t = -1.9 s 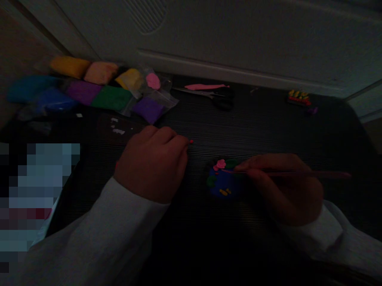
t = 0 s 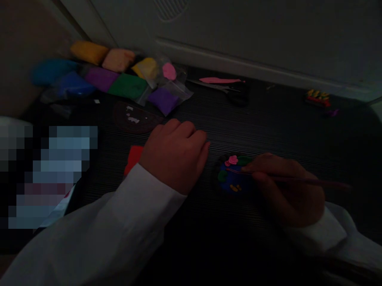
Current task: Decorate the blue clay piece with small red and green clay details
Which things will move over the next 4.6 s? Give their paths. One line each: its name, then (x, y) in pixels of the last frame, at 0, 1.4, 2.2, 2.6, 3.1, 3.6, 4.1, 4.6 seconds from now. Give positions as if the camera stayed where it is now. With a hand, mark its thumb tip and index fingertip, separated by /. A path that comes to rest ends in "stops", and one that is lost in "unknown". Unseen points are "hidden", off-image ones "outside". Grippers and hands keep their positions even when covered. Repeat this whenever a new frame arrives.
pink tweezers: (288, 180) (275, 142) (285, 149) (283, 142) stops
right hand: (253, 180)/(248, 175) (292, 154)/(294, 144) (308, 170)/(301, 162) unknown

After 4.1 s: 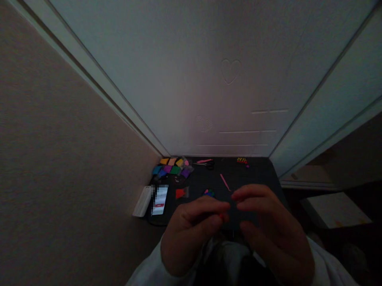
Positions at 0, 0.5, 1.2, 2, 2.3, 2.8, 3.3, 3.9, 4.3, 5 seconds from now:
small red clay lump: (222, 217) (242, 233) (240, 239) (251, 235) (253, 242) (247, 238) (244, 228) (228, 213) (205, 195) (174, 173)
left hand: (222, 219)/(226, 206) (240, 233)/(240, 231) (236, 228)/(237, 209) (248, 234)/(232, 203) (249, 241)/(236, 211) (255, 243)/(233, 207) (238, 224)/(228, 195) (228, 218)/(212, 184) (205, 196)/(195, 175) (172, 173)/(170, 162)
right hand: (244, 226)/(239, 212) (264, 240)/(261, 233) (273, 248)/(271, 241) (275, 250)/(273, 243) (270, 246)/(268, 243) (267, 243)/(264, 241) (259, 234)/(252, 228) (237, 216)/(227, 213) (214, 199)/(207, 197) (188, 178)/(184, 174)

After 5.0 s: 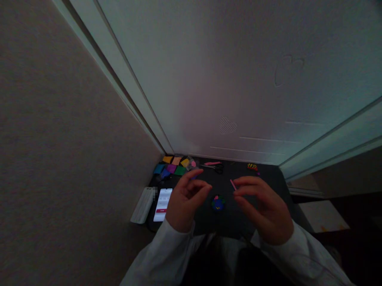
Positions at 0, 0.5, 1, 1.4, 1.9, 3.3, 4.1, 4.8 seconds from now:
small red clay lump: (210, 188) (194, 190) (203, 185) (203, 181) (202, 184) hidden hidden hidden
tiny red clay bit: (234, 195) (253, 197) hidden hidden hidden (281, 204) (295, 196) (285, 217)
left hand: (211, 188)/(201, 172) (189, 187)/(191, 186) (199, 184)/(200, 182) (199, 180)/(200, 179) (202, 180)/(202, 180) unknown
right hand: (238, 199)/(234, 195) (256, 202)/(255, 199) (267, 198)/(261, 191) (267, 193)/(259, 186) (264, 196)/(259, 191) (290, 206)/(281, 197) (296, 201)/(297, 195) (276, 222)/(287, 220)

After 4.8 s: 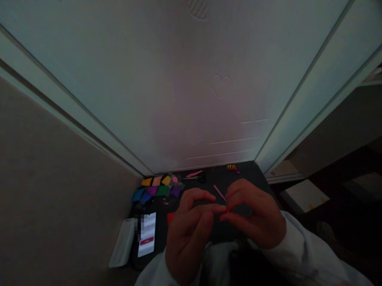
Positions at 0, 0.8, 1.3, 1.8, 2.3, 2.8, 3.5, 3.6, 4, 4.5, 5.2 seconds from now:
tiny red clay bit: (227, 210) (223, 214) (224, 215) (224, 218) (225, 220) (222, 218) (219, 222) (221, 222) (216, 216) (209, 208) (212, 205)
left hand: (209, 212)/(224, 209) (209, 212)/(225, 212) (213, 218)/(228, 215) (215, 219)/(226, 222) (223, 223)/(229, 221) (219, 222)/(224, 219) (215, 229)/(224, 222) (218, 230)/(226, 222) (225, 222)/(226, 222) (207, 202)/(209, 198) (210, 206)/(213, 202)
right hand: (221, 218)/(228, 213) (214, 218)/(229, 204) (217, 216)/(228, 204) (218, 226)/(230, 207) (222, 217)/(226, 208) (222, 216)/(225, 206) (218, 221)/(221, 206) (219, 222)/(221, 206) (222, 220)/(219, 205) (216, 209)/(216, 203) (220, 208)/(217, 207)

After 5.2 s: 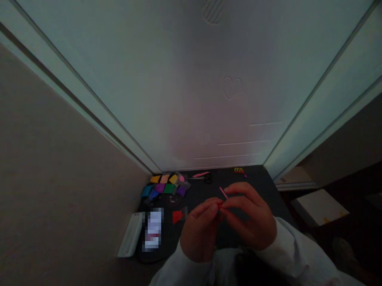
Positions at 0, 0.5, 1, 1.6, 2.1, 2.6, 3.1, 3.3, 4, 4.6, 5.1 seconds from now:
tiny red clay bit: (219, 205) (219, 211) (227, 196) (226, 212) (227, 215) (227, 218) (226, 220) (210, 214) (190, 209) (210, 222) (215, 225)
left hand: (217, 205)/(220, 201) (216, 211)/(217, 208) (203, 200)/(207, 197) (225, 215)/(229, 214) (225, 218)/(228, 216) (223, 224)/(227, 218) (224, 225)/(226, 223) (208, 216)/(210, 216) (186, 211)/(186, 208) (209, 225)/(210, 222) (213, 231)/(216, 229)
right hand: (227, 209)/(223, 207) (227, 212)/(222, 210) (235, 199)/(229, 199) (232, 215)/(225, 209) (235, 216)/(230, 215) (234, 220)/(230, 219) (234, 223)/(231, 216) (240, 218)/(236, 209) (241, 210)/(236, 202) (219, 228)/(215, 219) (221, 223)/(216, 223)

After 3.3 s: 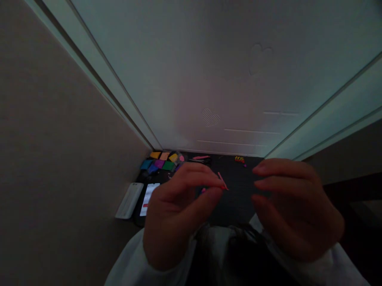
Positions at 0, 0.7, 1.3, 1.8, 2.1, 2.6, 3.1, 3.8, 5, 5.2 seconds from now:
tiny red clay bit: (224, 188) (196, 183) (221, 197) (226, 201) (226, 201) (226, 198) stops
left hand: (221, 191)/(225, 190) (193, 184)/(193, 181) (219, 201)/(222, 197) (222, 207)/(229, 204) (223, 205)/(228, 204) (220, 198)/(224, 196) (221, 197)/(224, 194) (222, 197)/(225, 194) (221, 203)/(227, 198) (221, 201)/(227, 198)
right hand: (254, 198)/(256, 187) (253, 191)/(253, 182) (230, 204)/(230, 195) (232, 201)/(230, 199) (232, 202)/(231, 199) (231, 198)/(230, 196) stops

